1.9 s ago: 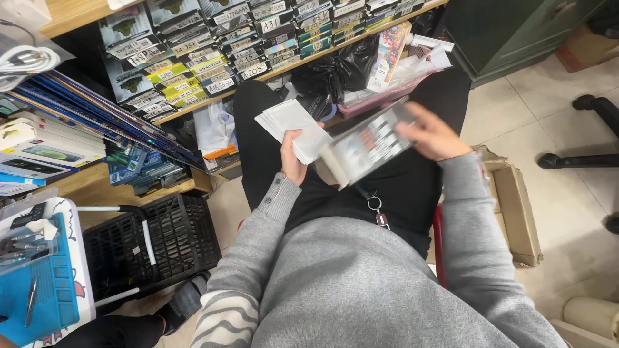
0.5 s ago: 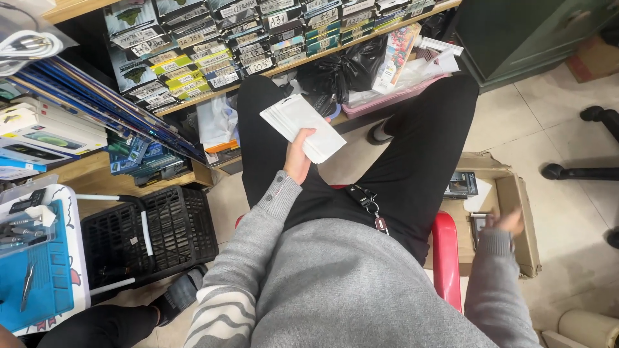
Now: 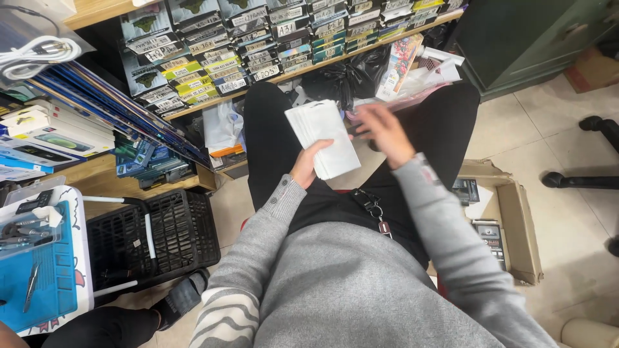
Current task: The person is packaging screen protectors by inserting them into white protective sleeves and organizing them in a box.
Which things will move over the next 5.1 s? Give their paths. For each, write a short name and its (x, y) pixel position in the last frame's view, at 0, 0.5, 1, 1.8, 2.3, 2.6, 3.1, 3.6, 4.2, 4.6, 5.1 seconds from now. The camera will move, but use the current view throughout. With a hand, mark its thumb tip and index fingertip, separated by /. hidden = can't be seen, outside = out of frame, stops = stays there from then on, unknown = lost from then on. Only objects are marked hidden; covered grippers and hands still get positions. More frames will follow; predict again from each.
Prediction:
stack of white sleeves: (323, 139) (335, 145) (333, 148) (333, 146) (341, 171) (342, 177) (341, 181) (342, 178) (343, 174) (342, 175) (339, 171)
white protective sleeve: hidden (344, 144) (343, 147) (373, 123) (350, 135) (359, 145) (361, 149) (355, 145) (339, 140) (336, 141) (328, 136)
black and red HD glass screen protector: hidden hidden hidden hidden hidden hidden (383, 110) (396, 98) (366, 113) (358, 111) (342, 105)
left hand: (343, 132)/(329, 128) (347, 127)/(329, 128) (340, 118)/(326, 128) (326, 125)/(318, 114) (352, 143)/(346, 136) (358, 152)/(353, 142) (358, 152)/(359, 144) (351, 142)/(352, 138) (343, 129)/(347, 134) (344, 129)/(346, 143) (330, 123)/(337, 136)
right hand: (362, 112)/(358, 108) (354, 120)/(354, 119) (346, 124)/(346, 121) (389, 106)/(396, 94) (358, 119)/(367, 100) (381, 106)/(376, 110) (395, 99)/(392, 101) (417, 90)/(412, 88) (385, 100)/(380, 109) (381, 103)/(399, 75) (341, 135)/(330, 116)

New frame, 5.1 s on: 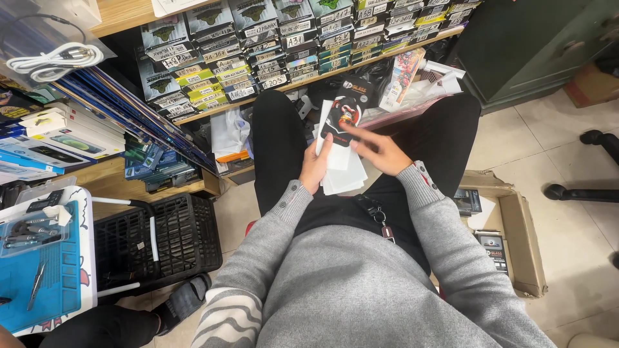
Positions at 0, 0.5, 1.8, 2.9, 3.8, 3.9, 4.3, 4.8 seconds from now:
white protective sleeve: (334, 142) (339, 146) (339, 147) (339, 147) stops
black and red HD glass screen protector: (347, 112) (356, 115) (359, 118) (359, 119) (361, 120) (361, 120) (368, 127) (366, 124)
left hand: (336, 130)/(342, 143) (343, 134)/(346, 146) (347, 136)/(347, 152) (347, 135)/(347, 151) (348, 136)/(346, 154) (348, 137)/(347, 154) stops
right hand: (347, 141)/(336, 123) (360, 130)/(357, 150) (371, 118)/(359, 110) (364, 130)/(352, 124) (350, 143)/(341, 123) (350, 146)/(337, 132) (383, 111)/(372, 100) (366, 123)/(367, 99)

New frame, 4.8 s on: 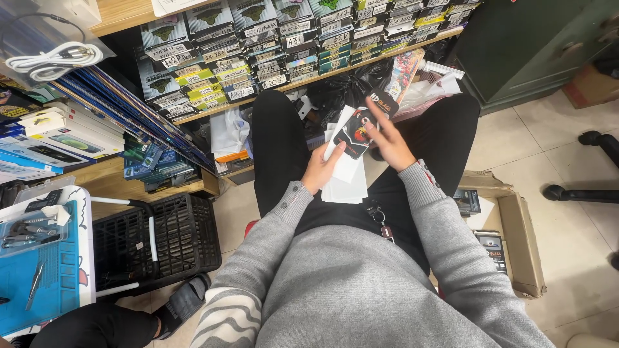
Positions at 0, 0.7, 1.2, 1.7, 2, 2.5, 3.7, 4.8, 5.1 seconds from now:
white protective sleeve: (342, 151) (335, 145) (342, 149) (337, 147) (332, 142) (337, 146) (338, 148) (341, 149) (344, 152)
black and red HD glass screen protector: (366, 124) (350, 114) (362, 122) (353, 116) (344, 111) (354, 116) (359, 119) (363, 121) (368, 125)
left hand: (352, 138)/(349, 156) (340, 131)/(343, 146) (349, 137)/(349, 153) (341, 132)/(342, 149) (334, 129)/(338, 145) (341, 132)/(344, 147) (345, 136)/(346, 153) (347, 137)/(346, 154) (353, 138)/(351, 155)
right hand: (365, 123)/(367, 99) (352, 145)/(340, 140) (384, 111)/(380, 96) (356, 134)/(352, 108) (346, 149)/(334, 137) (365, 130)/(350, 128) (360, 135)/(346, 129) (353, 135)/(338, 133) (383, 111)/(370, 100)

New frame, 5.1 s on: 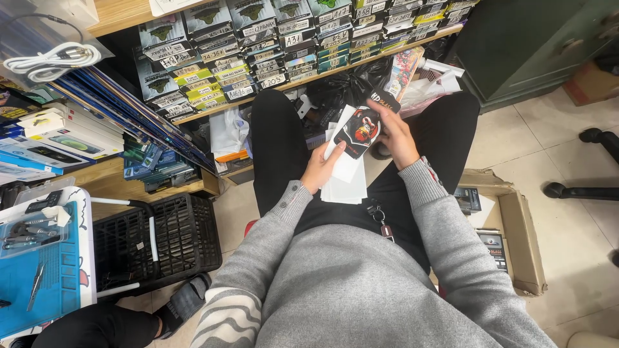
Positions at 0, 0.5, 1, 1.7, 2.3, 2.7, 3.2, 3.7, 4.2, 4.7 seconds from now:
stack of white sleeves: (345, 184) (345, 181) (342, 176) (345, 184) (344, 181) (344, 183) (345, 182) (346, 183) (340, 172) (342, 170)
white protective sleeve: (343, 151) (339, 147) (332, 142) (343, 151) (339, 148) (342, 150) (341, 149) (344, 150) (349, 158) (352, 165)
black and red HD glass screen protector: (368, 124) (361, 119) (346, 112) (367, 124) (361, 120) (366, 123) (363, 120) (369, 123) (374, 119) (391, 102)
left hand: (353, 137)/(351, 154) (347, 134)/(346, 153) (335, 130)/(339, 144) (352, 137)/(351, 154) (345, 138)/(345, 153) (352, 136)/(350, 154) (349, 136)/(348, 153) (340, 134)/(348, 134) (342, 139)/(346, 138) (348, 146)/(348, 147)
right hand: (382, 110)/(369, 99) (367, 119)/(365, 98) (351, 147)/(339, 146) (390, 106)/(384, 91) (349, 140)/(335, 132) (375, 114)/(357, 114) (378, 116)/(398, 90) (366, 126)/(370, 113) (374, 118)/(377, 113) (392, 105)/(396, 104)

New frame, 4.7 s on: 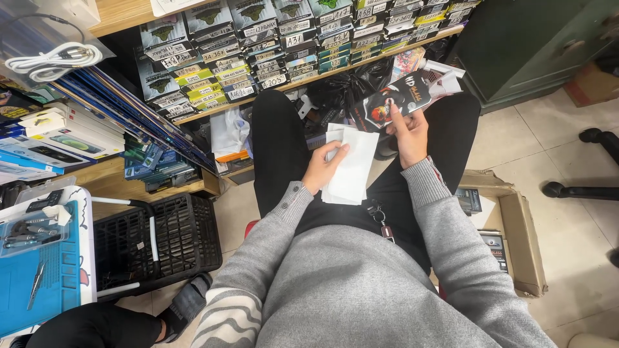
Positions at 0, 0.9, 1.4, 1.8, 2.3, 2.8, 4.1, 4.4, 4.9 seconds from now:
white protective sleeve: (352, 165) (351, 166) (348, 165) (348, 164) (349, 164) (349, 164) (493, 243) (488, 254) (485, 238)
black and red HD glass screen protector: (392, 102) (371, 123) (364, 123) (361, 126) (361, 130) hidden hidden hidden hidden
left hand: (348, 147)/(348, 148) (347, 144)/(349, 146) (344, 143)/(347, 144) (344, 143)/(346, 144) (345, 142)/(346, 143) (345, 141)/(348, 142) (333, 139)/(346, 149) stops
right hand: (393, 106)/(397, 105) (382, 114)/(389, 93) (380, 117)/(379, 105) (375, 120)/(371, 114) (372, 121)/(367, 126) (357, 138)/(359, 137) (490, 250)/(493, 253) (488, 263)/(489, 270) (489, 267)/(490, 279)

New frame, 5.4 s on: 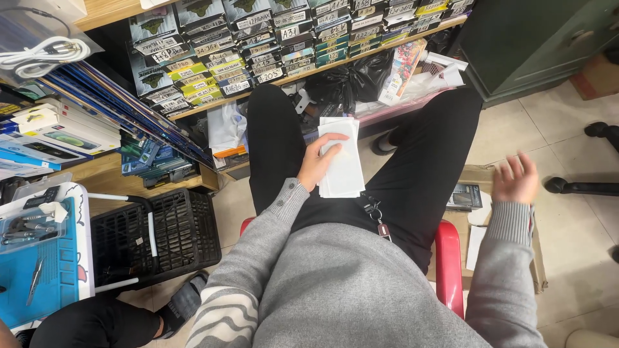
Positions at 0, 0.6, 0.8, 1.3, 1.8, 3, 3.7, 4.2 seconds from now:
stack of white sleeves: (340, 159) (341, 165) (342, 163) (339, 179) (339, 181) (337, 169) (338, 179) (336, 171)
white protective sleeve: (341, 159) (346, 162) (348, 158) (352, 134) (355, 138) (333, 122) (342, 134) (328, 127)
black and gold screen protector: hidden hidden hidden hidden hidden (389, 101) (362, 116) (341, 105)
left hand: (338, 146)/(347, 142) (352, 148)/(353, 139) (351, 143)/(353, 133) (357, 144)/(345, 132) (359, 150)/(352, 140) (325, 127)/(335, 133) (345, 130)/(343, 152) (329, 127)/(336, 144)
right hand: (519, 160)/(518, 156) (349, 124)/(351, 123) (358, 122)/(361, 122) (383, 105)/(380, 107) (378, 109)/(373, 111) (420, 91)/(414, 91) (384, 107)/(389, 84) (344, 145)/(331, 130)

